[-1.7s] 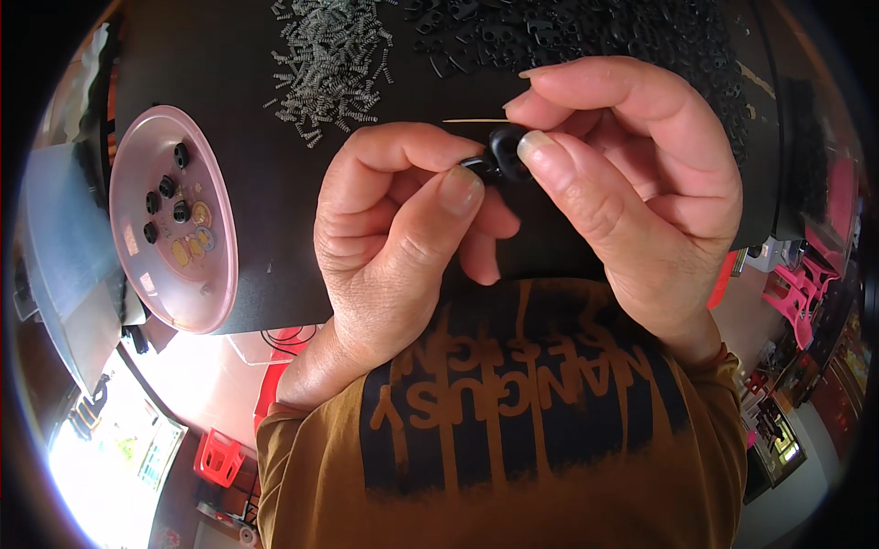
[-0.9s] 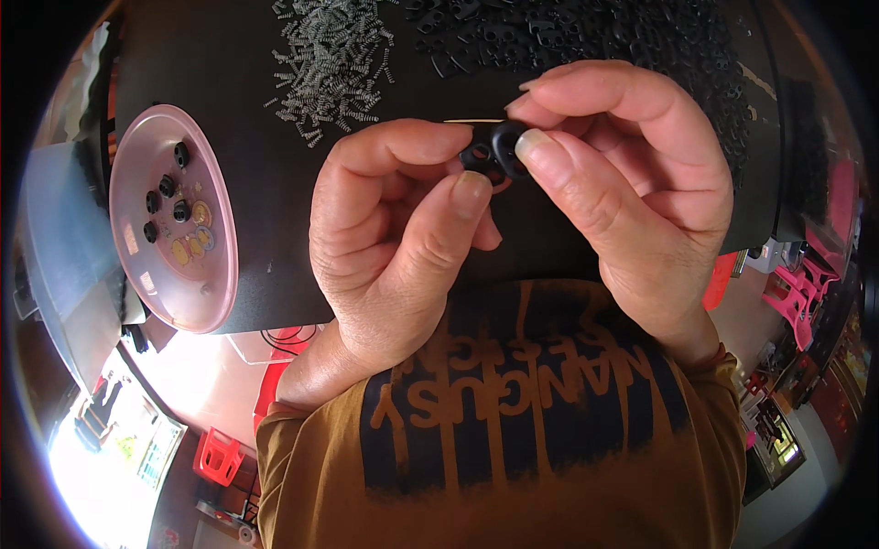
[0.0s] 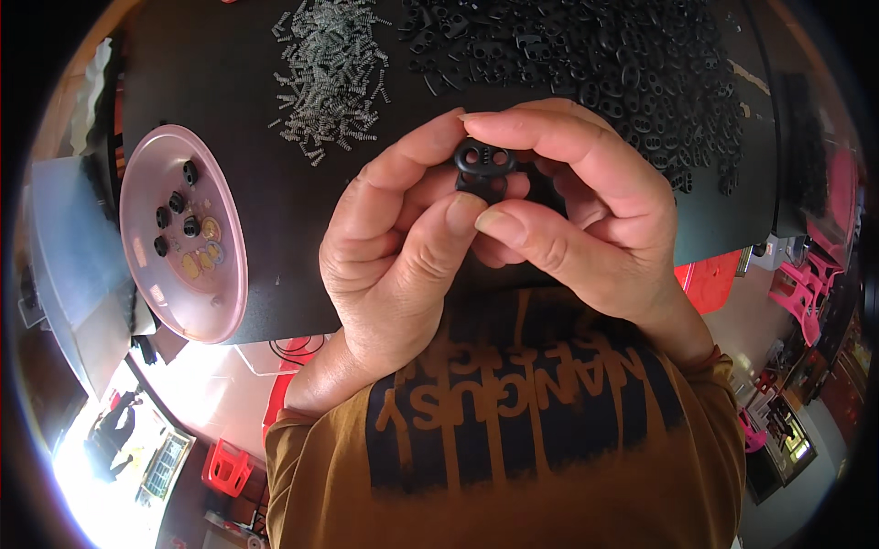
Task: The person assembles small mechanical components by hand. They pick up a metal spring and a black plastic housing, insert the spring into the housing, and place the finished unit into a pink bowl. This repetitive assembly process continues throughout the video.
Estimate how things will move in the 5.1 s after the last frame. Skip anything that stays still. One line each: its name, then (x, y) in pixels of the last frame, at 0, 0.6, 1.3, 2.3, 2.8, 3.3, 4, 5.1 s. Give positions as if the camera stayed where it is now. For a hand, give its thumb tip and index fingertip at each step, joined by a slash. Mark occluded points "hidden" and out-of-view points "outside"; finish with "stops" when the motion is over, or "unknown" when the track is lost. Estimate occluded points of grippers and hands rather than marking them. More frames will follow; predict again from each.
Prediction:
black oval plastic housing: (483, 156) (488, 177) hidden (209, 212) stops
left hand: (464, 217)/(449, 120) (474, 245)/(456, 157) (262, 253)/(228, 217) (555, 164)/(576, 141) (588, 170)/(585, 160) (563, 167)/(561, 155) (445, 194)/(449, 165) (386, 106)/(376, 107)
right hand: (508, 215)/(477, 128) (517, 213)/(475, 141) (516, 235)/(496, 139) (486, 368)/(498, 350) (501, 344)/(494, 339) (503, 311)/(497, 302) (484, 337)/(481, 330) (502, 284)/(494, 281)

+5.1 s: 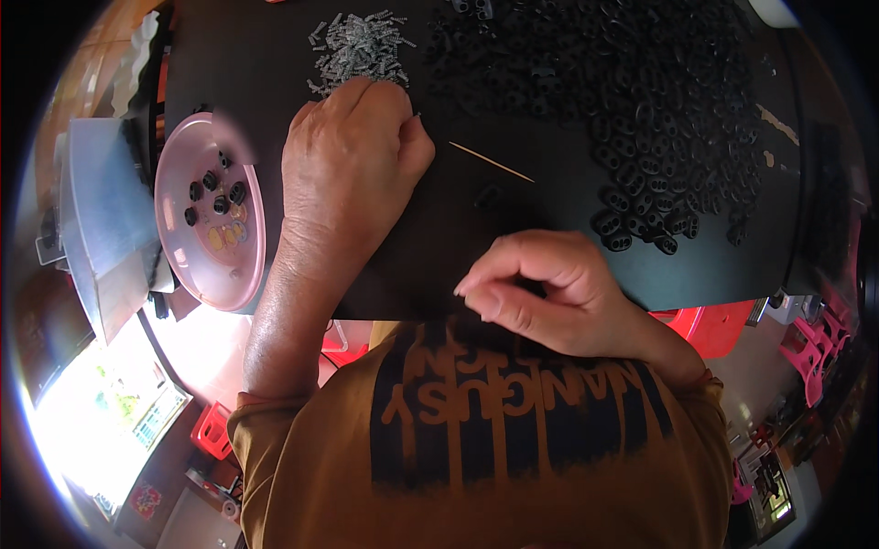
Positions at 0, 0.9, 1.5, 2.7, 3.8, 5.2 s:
small metal spring: hidden hidden hidden (533, 216) (437, 227) (446, 234)
black plastic plunger insert: hidden hidden (479, 111) (516, 211) (420, 227) (430, 233)
left hand: (406, 123)/(396, 123) (453, 184)/(461, 159) (463, 118)/(479, 106) (500, 231)/(503, 198) (414, 235)/(407, 209) (422, 240)/(416, 216)
right hand: (481, 302)/(476, 298) (528, 230)/(502, 243) (546, 240)/(530, 263) (556, 218)/(537, 207) (638, 209)/(647, 193) (605, 267)/(612, 260)

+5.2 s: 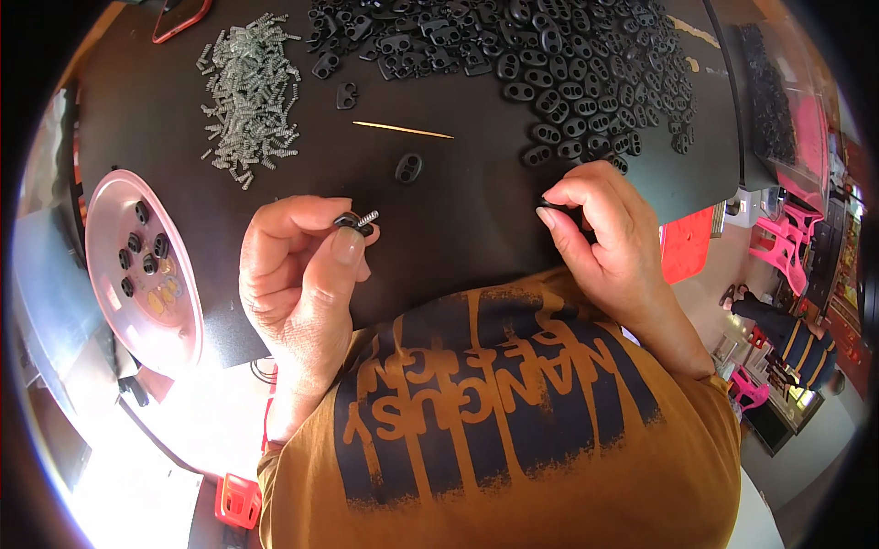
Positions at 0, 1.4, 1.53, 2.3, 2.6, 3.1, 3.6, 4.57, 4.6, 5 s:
small metal spring: (368, 218) (444, 198) hidden hidden hidden hidden hidden hidden hidden hidden
black plastic plunger insert: (350, 222) (420, 206) (423, 206) (425, 217) (426, 221) hidden hidden hidden hidden hidden
black oval plastic housing: (556, 207) (448, 197) (448, 188) (439, 195) (440, 194) (447, 203) (438, 193) (177, 284) stops
left hand: (344, 232)/(331, 209) (411, 229)/(399, 186) (409, 231)/(403, 182) (422, 237)/(406, 161) (419, 262)/(409, 169) (422, 267)/(410, 190) (410, 230)/(388, 159) (359, 209)/(366, 170) (408, 200)/(430, 167) (524, 164)/(521, 143)
right hand: (553, 209)/(559, 197) (475, 210)/(428, 171) (472, 205)/(425, 160) (469, 215)/(430, 168) (446, 251)/(416, 167) (459, 235)/(411, 164) (448, 233)/(402, 160) (454, 344)/(460, 326) (458, 348)/(467, 327) (474, 349)/(489, 330)

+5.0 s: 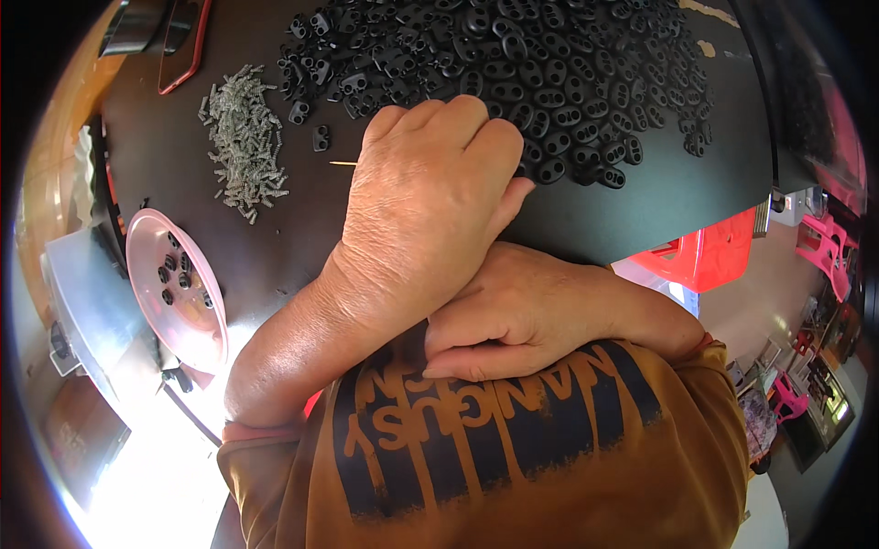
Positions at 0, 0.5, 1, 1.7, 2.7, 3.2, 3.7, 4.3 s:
small metal spring: hidden hidden hidden (304, 196) (317, 231) (338, 246) (341, 249) (355, 241)
small metal spring: hidden hidden hidden hidden hidden hidden (334, 245) (342, 174)
left hand: (506, 187)/(497, 167) (448, 217)/(446, 191) (290, 221)/(280, 202) (295, 221)/(288, 205) (308, 246)/(298, 233) (336, 255)/(303, 237) (330, 258)/(284, 247) (351, 261)/(328, 233)
right hand: (447, 371)/(469, 352) (442, 354)/(450, 342) (434, 343)/(438, 334) (438, 341)/(435, 328) (386, 266)/(367, 249) (368, 256)/(344, 239) (370, 249)/(351, 240) (372, 227)/(361, 230)

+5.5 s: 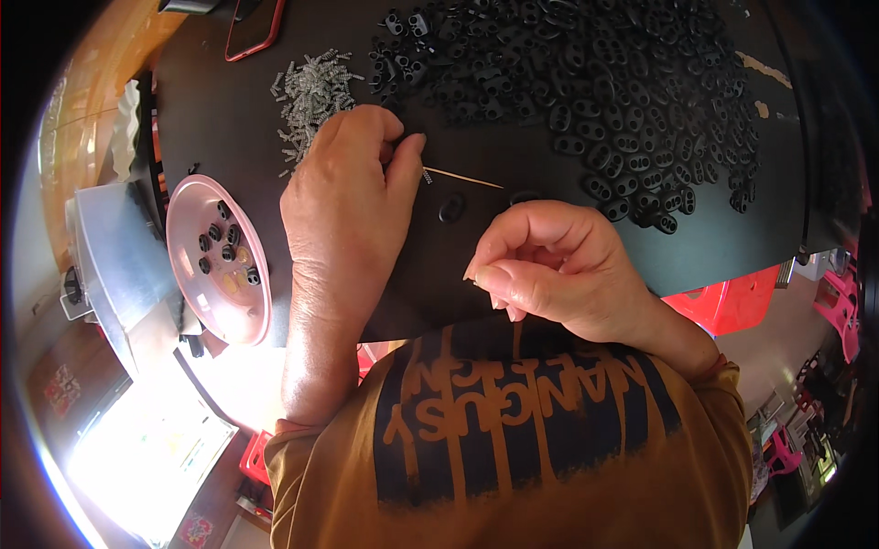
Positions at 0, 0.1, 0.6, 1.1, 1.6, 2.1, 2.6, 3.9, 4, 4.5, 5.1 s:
black oval plastic housing: (523, 199) (523, 199) (523, 199) (523, 199) (523, 199) (523, 199) (523, 199) (468, 245) (475, 239) (491, 239) (479, 257)
small metal spring: hidden hidden (516, 226) (483, 246) (446, 242) (415, 240) (373, 245) (417, 271) (413, 265) (445, 249) (467, 258)
black plastic plunger insert: hidden hidden (442, 167) (472, 245) (459, 247) (399, 244) (362, 249) (402, 270) (398, 265) (429, 249) (451, 253)
left hand: (410, 145)/(389, 143) (409, 143)/(388, 142) (452, 200)/(440, 166) (456, 257)/(444, 229) (450, 262)/(438, 235) (392, 250)/(380, 228) (354, 255)/(346, 243) (380, 276)/(382, 254) (379, 270)/(380, 252) (408, 255)/(413, 241) (434, 258)/(429, 237)
right hand: (493, 277)/(480, 280) (495, 280)/(482, 283) (540, 222)/(517, 223) (513, 240)/(498, 233) (483, 259)/(480, 251) (485, 260)/(474, 221) (581, 136)/(581, 116) (489, 246)/(458, 233) (496, 240)/(460, 222) (497, 268)/(464, 207) (502, 270)/(481, 224)

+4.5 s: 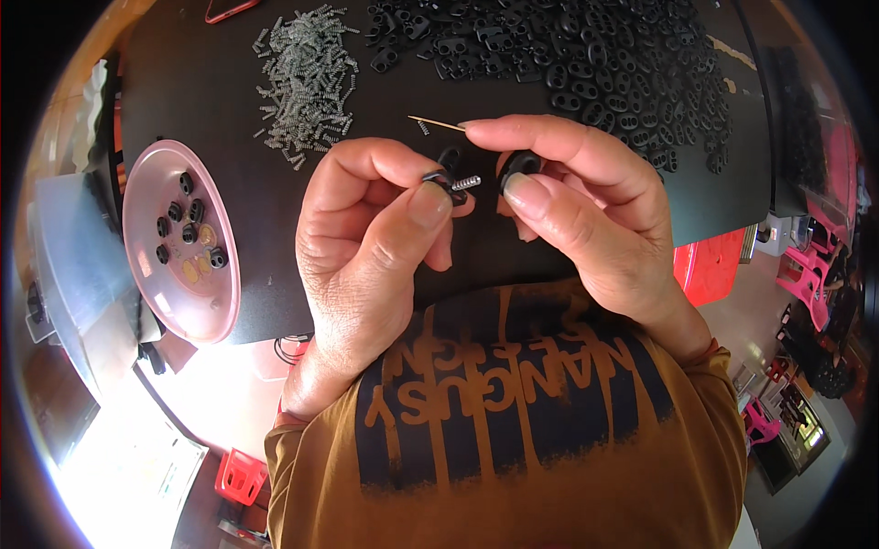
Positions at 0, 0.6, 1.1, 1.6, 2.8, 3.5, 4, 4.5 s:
black oval plastic housing: (519, 169) (508, 186) (493, 179) (481, 163) (469, 164) (422, 176) (392, 184) (436, 182)
small metal spring: (466, 183) (487, 196) (477, 193) hidden hidden hidden hidden hidden
black plastic plunger insert: (444, 187) (463, 194) (459, 194) (466, 181) (469, 190) hidden hidden hidden
left hand: (425, 189)/(427, 177) (449, 197)/(443, 176) (450, 201)/(441, 172) (447, 203)/(444, 166) (445, 211)/(438, 132) (423, 240)/(430, 191) (356, 222)/(363, 166) (410, 221)/(415, 160)
right hand: (525, 200)/(485, 140) (531, 202)/(507, 153) (524, 199)/(494, 153) (515, 173)/(471, 134) (479, 226)/(459, 134) (463, 217)/(434, 163) (419, 230)/(425, 140) (455, 220)/(437, 148)

